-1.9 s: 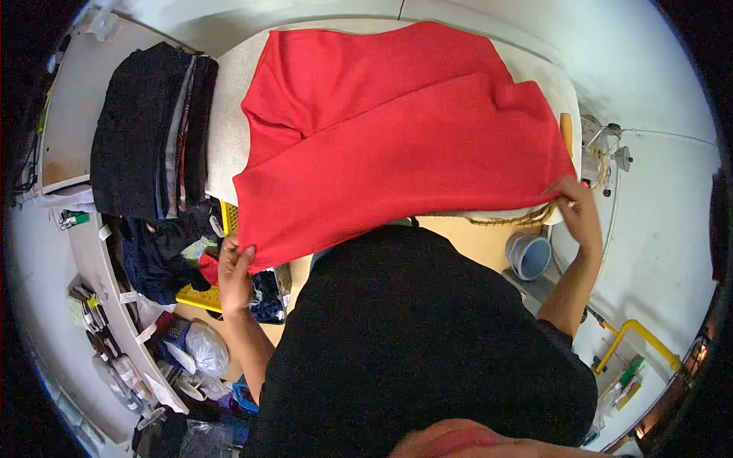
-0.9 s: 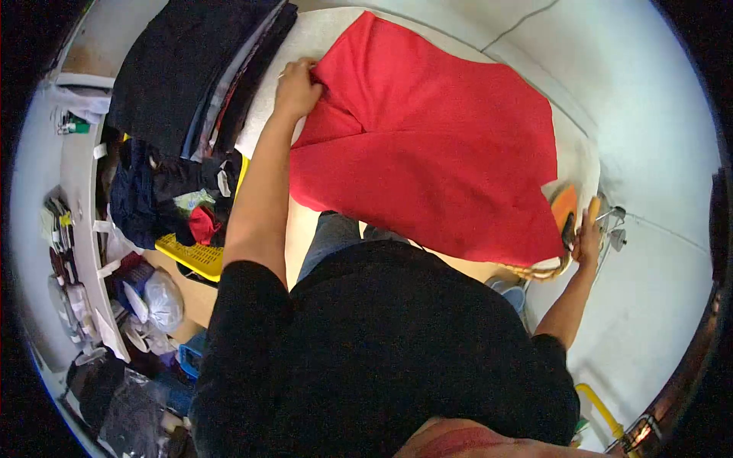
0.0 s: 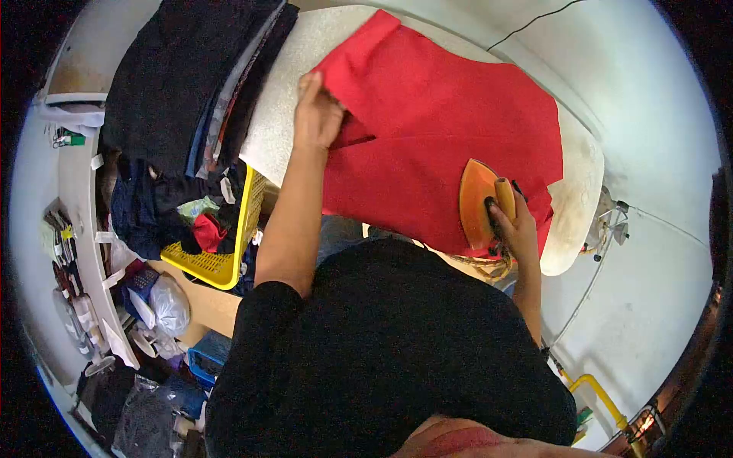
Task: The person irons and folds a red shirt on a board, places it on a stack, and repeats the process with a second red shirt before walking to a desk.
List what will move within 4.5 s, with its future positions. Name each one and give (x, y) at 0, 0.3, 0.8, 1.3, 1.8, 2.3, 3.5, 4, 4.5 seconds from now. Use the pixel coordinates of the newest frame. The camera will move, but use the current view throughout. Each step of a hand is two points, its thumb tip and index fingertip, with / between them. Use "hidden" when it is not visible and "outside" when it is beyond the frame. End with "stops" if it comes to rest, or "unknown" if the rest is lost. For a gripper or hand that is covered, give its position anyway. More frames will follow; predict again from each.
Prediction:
plain red sleeveless shirt: (429, 137) (432, 135) (420, 122) (413, 122) (413, 127) (412, 124) (428, 135) (464, 152) (482, 141)
orange steam iron: (483, 206) (484, 200) (471, 178) (471, 178) (471, 178) (471, 174) (349, 213) (549, 162) (458, 146)
left hand: (318, 71)/(319, 70) (319, 75)/(306, 69) (363, 30)/(355, 23) (347, 16)/(340, 17) (348, 20)/(330, 21) (315, 71)/(307, 73) (274, 207)/(279, 204) (311, 214)/(309, 198) (318, 229)/(315, 215)
right hand: (493, 206)/(509, 183) (492, 199)/(507, 174) (456, 71)/(459, 57) (422, 49)/(432, 39) (452, 45)/(456, 29) (479, 180)/(492, 147) (354, 251)/(351, 227) (568, 152)/(567, 159) (469, 146)/(467, 128)

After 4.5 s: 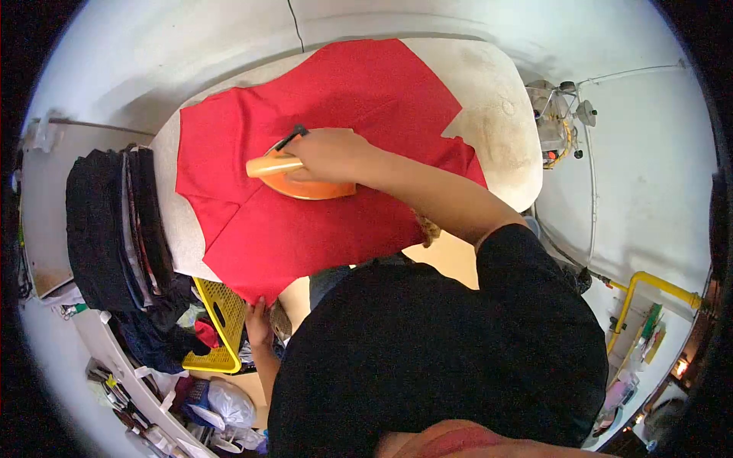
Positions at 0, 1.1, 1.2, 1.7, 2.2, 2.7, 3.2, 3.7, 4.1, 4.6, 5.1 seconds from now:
plain red sleeveless shirt: (326, 143) (330, 176) (333, 176) (314, 167) (314, 147) (313, 155) (307, 158) (322, 181) (330, 169) stops
orange steam iron: (300, 168) (507, 102) (507, 102) (507, 102) (507, 102) (507, 102) (507, 102) (507, 102) (507, 102) (496, 101) (214, 205)
left hand: (261, 296)/(257, 284) (243, 314)/(241, 310) (241, 314)/(238, 312) (209, 292)/(203, 280) (243, 231)/(225, 218) (189, 108)/(180, 111) (159, 129)/(162, 127) (194, 226)/(187, 216) (207, 195)/(189, 178) (182, 192)/(181, 186) (180, 193)/(182, 189)
right hand: (295, 167)/(294, 148) (436, 231)/(430, 217) (444, 229)/(436, 214) (476, 177)/(465, 168) (387, 178)/(385, 146) (323, 57)/(316, 42) (365, 48)/(357, 36) (387, 164)/(369, 137) (374, 112)/(387, 84) (497, 74)/(503, 85) (195, 211)/(202, 180)

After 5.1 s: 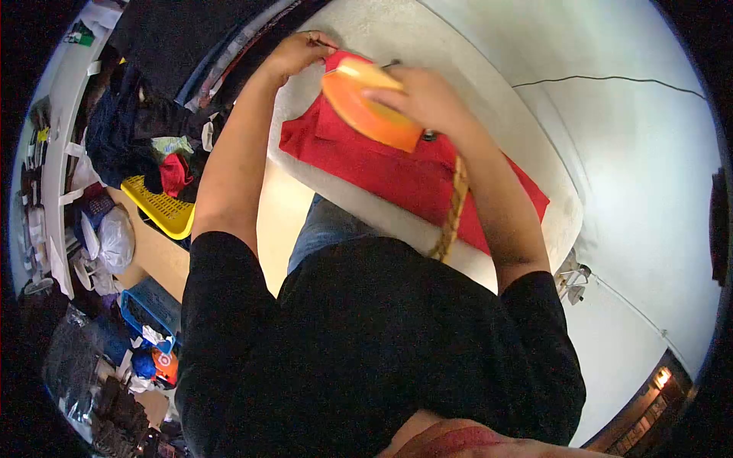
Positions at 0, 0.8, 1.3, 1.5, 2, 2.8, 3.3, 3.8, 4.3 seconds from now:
plain red sleeveless shirt: (418, 166) (418, 166) (418, 166) (418, 166) (418, 166) (418, 166) (439, 165) (456, 164) (398, 140)
orange steam iron: (369, 103) (339, 160) (476, 160) (525, 207) (461, 229) (547, 278) stops
left hand: (332, 49)/(334, 48) (329, 49)/(334, 46) (362, 71)/(360, 60) (366, 74)/(362, 62) (432, 101)/(428, 85) (477, 248)/(491, 237) (501, 242)/(515, 230) (444, 252)/(449, 195) (300, 173)/(294, 160)
right hand: (369, 93)/(389, 77) (329, 200)/(346, 174) (490, 146)/(497, 149) (547, 196)/(543, 203) (461, 253)/(472, 229) (564, 275)/(561, 280) (487, 240)/(476, 221) (448, 182)/(477, 152) (416, 171)/(439, 142)

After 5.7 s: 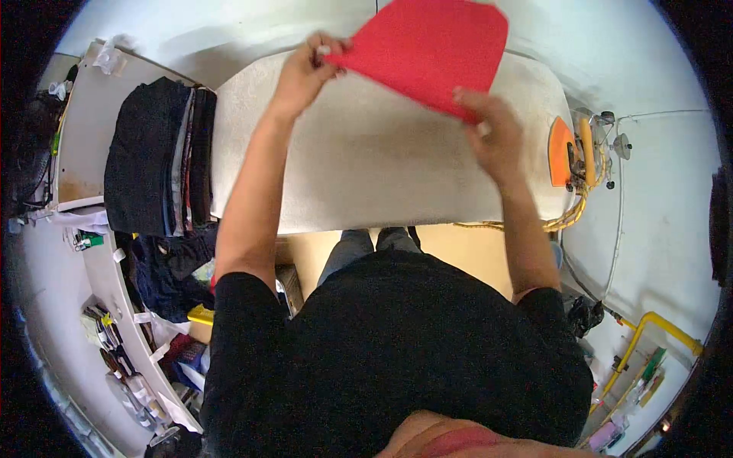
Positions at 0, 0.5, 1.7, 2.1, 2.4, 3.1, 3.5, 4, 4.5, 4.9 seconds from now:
plain red sleeveless shirt: (429, 55) (381, 134) (280, 166) (116, 166) (123, 181) (145, 151) stops
red T-shirt with yellow logo: (222, 289) (222, 289) (222, 289) (222, 289) (222, 289) (223, 288) (205, 273) (181, 272) (197, 228) (169, 199)
left hand: (340, 61)/(342, 47) (296, 165)/(298, 150) (239, 230)/(220, 204) (115, 228)/(106, 223) (130, 221)/(124, 219) (210, 273)/(203, 276) (194, 273)/(195, 272) (165, 292)/(163, 291) (195, 288)/(165, 301) (164, 275)/(143, 282)
right hand: (467, 114)/(459, 94) (404, 213)/(396, 190) (317, 86)/(288, 99) (113, 102)/(112, 121) (112, 106)/(114, 125) (262, 67)/(264, 68) (236, 232)/(237, 229) (174, 286)/(166, 276) (132, 307)/(114, 280) unknown

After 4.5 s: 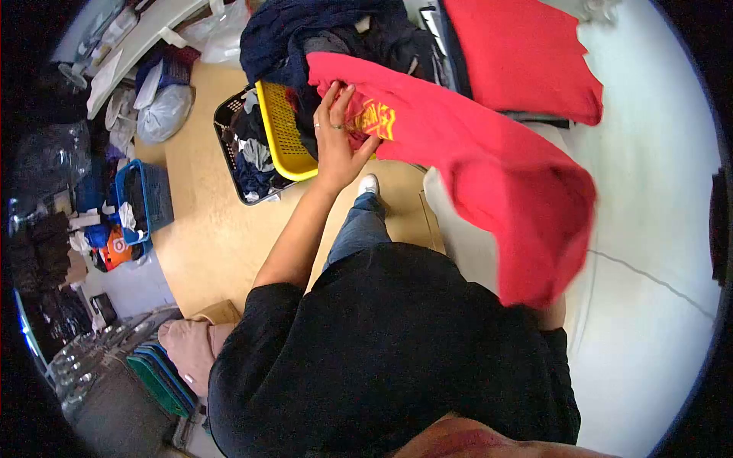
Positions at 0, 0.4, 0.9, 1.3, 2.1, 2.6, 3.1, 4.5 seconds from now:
red T-shirt with yellow logo: (487, 166) (563, 190) (531, 297) (538, 309) (532, 322) (455, 417) (267, 455) (235, 435)
left hand: (375, 133)/(352, 86) (425, 110)/(422, 76) (465, 312)/(477, 291) (458, 251)/(460, 240) (510, 311)/(519, 303) (399, 379)/(410, 376) (249, 405)/(243, 410) (225, 378)/(216, 373)
right hand: (531, 182)/(544, 121) (668, 355)/(680, 322) (565, 342)/(567, 334) (503, 311)/(507, 303) (534, 330)/(534, 328) (455, 373)/(452, 372) (300, 409)/(300, 406) (215, 407)/(212, 400)

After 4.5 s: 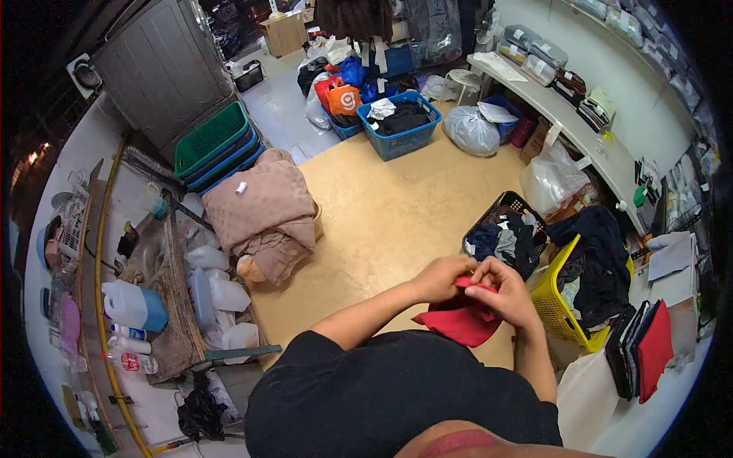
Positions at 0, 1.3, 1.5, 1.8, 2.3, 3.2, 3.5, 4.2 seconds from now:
red T-shirt with yellow logo: (464, 318) (519, 123) (415, 302) (428, 304) (588, 267) (600, 434) hidden (553, 454)
left hand: (466, 284)/(477, 274) (360, 149)/(355, 139) (338, 278)/(343, 274) (387, 219)/(393, 229) (553, 93)/(564, 97) (691, 275)/(689, 277) unknown
right hand: (475, 282)/(478, 276) (633, 268)/(635, 269) (479, 360)/(479, 366) (531, 352)/(526, 354) (671, 374)/(671, 371) unknown

